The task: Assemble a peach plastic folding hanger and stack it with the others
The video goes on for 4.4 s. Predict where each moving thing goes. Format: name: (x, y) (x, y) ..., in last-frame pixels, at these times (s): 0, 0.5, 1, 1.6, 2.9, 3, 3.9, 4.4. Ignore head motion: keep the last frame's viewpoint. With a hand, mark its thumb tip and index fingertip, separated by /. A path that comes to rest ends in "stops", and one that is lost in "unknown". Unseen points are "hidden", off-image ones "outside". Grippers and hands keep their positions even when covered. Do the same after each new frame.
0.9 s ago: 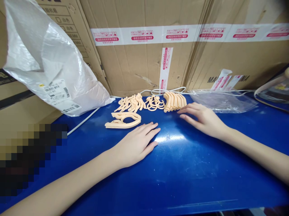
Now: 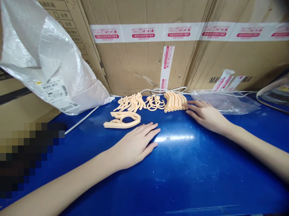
long peach hanger arm: (182, 101) (186, 100) (188, 101) (195, 93) (167, 145) (166, 145) (167, 149) (167, 150)
long peach hanger arm: (185, 100) (189, 100) (191, 101) (197, 91) (165, 141) (165, 141) (166, 144) (165, 145)
peach hanger hook: hidden hidden hidden hidden hidden hidden (151, 104) (150, 116)
left hand: (157, 144)/(160, 131) (157, 145)/(160, 131) (158, 144)/(161, 131) (158, 145)/(162, 130) (158, 147)/(156, 143) (158, 147)/(155, 143) (158, 150)/(154, 146) (163, 150)/(152, 141)
right hand: (187, 112)/(182, 106) (189, 109)/(189, 106) (189, 107)/(195, 105) (198, 102)/(203, 99) (178, 148)/(173, 144) (178, 149)/(174, 143) (155, 103)/(156, 105) (155, 120)/(156, 121)

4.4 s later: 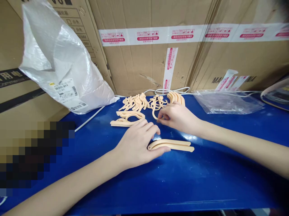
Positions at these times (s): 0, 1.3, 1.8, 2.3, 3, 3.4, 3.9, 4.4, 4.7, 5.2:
peach hanger hook: (154, 115) (148, 127) (148, 128) (148, 128) (148, 128) (148, 128) (153, 133) stops
short peach hanger end piece: (125, 105) (125, 105) hidden hidden (129, 99) (131, 93) (162, 120) (168, 124) (170, 125) (170, 126)
short peach hanger end piece: (128, 105) (128, 105) (128, 105) (129, 103) (131, 100) (132, 95) (163, 120) (169, 122) (170, 123) (171, 124)
left hand: (168, 146)/(157, 138) (132, 107)/(122, 107) unknown
right hand: (159, 119)/(160, 120) (150, 138)/(155, 136) (150, 137)/(156, 136) (150, 138)/(155, 136) (150, 138)/(155, 136) (149, 139)/(154, 136) (172, 123)/(169, 105) (174, 122)/(171, 123) stops

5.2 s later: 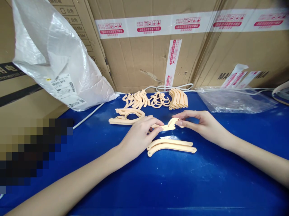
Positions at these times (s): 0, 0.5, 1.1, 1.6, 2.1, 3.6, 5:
long peach hanger arm: (172, 147) (172, 147) (172, 147) (172, 147) (172, 147) (173, 148) (141, 134)
peach hanger hook: (152, 132) (152, 132) (152, 127) (154, 126) (152, 124) (182, 115) (181, 115)
short peach hanger end piece: (171, 125) (177, 122) (178, 121) (179, 121) (175, 123) stops
short peach hanger end piece: (172, 123) (178, 119) (180, 118) (180, 118) (177, 120) stops
left hand: (162, 128)/(164, 127) (163, 133)/(163, 127) (158, 133)/(156, 132) (158, 131)/(152, 134) (158, 129)/(154, 132) (163, 154)/(155, 151) (156, 113)/(156, 127)
right hand: (177, 123)/(173, 120) (183, 118)/(178, 117) (183, 118)/(179, 116) (183, 118)/(179, 116) (184, 117)/(179, 114) (177, 122)/(179, 127) (176, 124)/(177, 128)

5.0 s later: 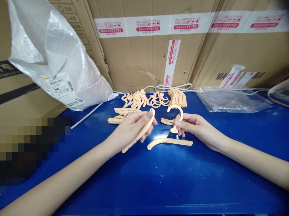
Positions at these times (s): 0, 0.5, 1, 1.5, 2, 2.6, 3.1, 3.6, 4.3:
long peach hanger arm: (140, 134) (146, 133) (151, 130) (153, 129) (156, 129) (162, 117) (150, 135) stops
peach hanger hook: (180, 115) (180, 115) (180, 114) (180, 113) (179, 114) (185, 104) (177, 117) stops
left hand: (155, 112)/(155, 127) (159, 133)/(158, 136) (163, 134)/(165, 134) (163, 133)/(167, 131) (162, 133)/(169, 128) (171, 121)/(175, 116) (159, 140)/(165, 132) (160, 137)/(167, 130) (159, 137)/(166, 130)
right hand: (175, 123)/(176, 128) (174, 124)/(171, 113) (177, 121)/(171, 110) (177, 120)/(171, 110) (177, 122)/(170, 109) (184, 113)/(177, 104) (175, 124)/(170, 110) (175, 123)/(170, 111) (173, 123)/(172, 112)

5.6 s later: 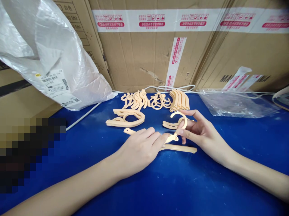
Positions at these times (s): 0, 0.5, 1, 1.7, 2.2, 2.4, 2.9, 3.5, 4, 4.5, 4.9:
long peach hanger arm: (150, 139) (146, 139) (139, 154) (141, 155) (141, 159) (141, 159) (139, 159) (140, 162) (140, 161) (141, 158) (143, 158)
long peach hanger arm: (173, 148) (173, 148) (178, 142) (182, 142) (184, 143) (184, 143) (184, 144) (183, 147) (182, 149) (182, 151) (182, 152)
peach hanger hook: (184, 121) (187, 122) (160, 118) (158, 118) (162, 122) (162, 121) (163, 123) (163, 124) (162, 122) (163, 121) (165, 122)
left hand: (162, 143)/(169, 135) (166, 143)/(167, 139) (163, 141)/(164, 132) (161, 131)/(165, 130) (165, 134)/(171, 133) (164, 134)/(171, 134) (163, 134)/(170, 133) (164, 138)/(170, 138) (164, 138)/(169, 138) (163, 138)/(169, 137) (164, 140)/(170, 139)
right hand: (179, 130)/(181, 116) (178, 134)/(180, 112) (175, 143)/(170, 144) (177, 145)/(172, 141) (176, 147)/(171, 140) (176, 147)/(172, 139) (177, 146)/(172, 140) (177, 150)/(172, 143) (178, 153)/(171, 147) (177, 153)/(173, 152) (177, 154)/(173, 155)

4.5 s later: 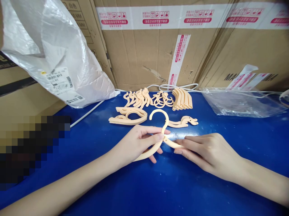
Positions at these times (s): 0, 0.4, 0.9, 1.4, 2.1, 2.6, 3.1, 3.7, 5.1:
long peach hanger arm: (144, 155) (146, 155) (146, 156) (139, 148) (146, 145) (180, 145) (188, 133) (191, 126) (185, 134)
long peach hanger arm: (185, 149) (185, 150) (185, 150) (189, 142) (186, 124) (188, 119) (191, 115) (192, 116) (192, 121)
peach hanger hook: (166, 119) (168, 120) (169, 122) (179, 133) (182, 128) (182, 126) (187, 122) (189, 121) (185, 124)
short peach hanger end piece: (183, 125) (183, 125) (183, 125) (183, 125) (183, 125) (183, 125) (181, 126) (161, 146) (161, 147)
short peach hanger end piece: (184, 121) (184, 121) (184, 121) (184, 121) (184, 121) (184, 121) (183, 123) (164, 135) (158, 126)
left hand: (166, 135)/(172, 134) (166, 137)/(173, 137) (168, 139)/(173, 139) (171, 155)/(169, 149) (178, 151)/(177, 139) (183, 148)/(178, 145) (184, 154)/(177, 122) (168, 142)/(165, 131) (166, 122)/(160, 133)
right hand: (180, 151)/(175, 149) (180, 152)/(175, 152) (179, 153)/(174, 151) (181, 155)/(184, 138) (190, 137)/(179, 130) (190, 126)/(185, 126) (199, 118)/(191, 120) (199, 119)/(196, 122) (185, 137)/(180, 136)

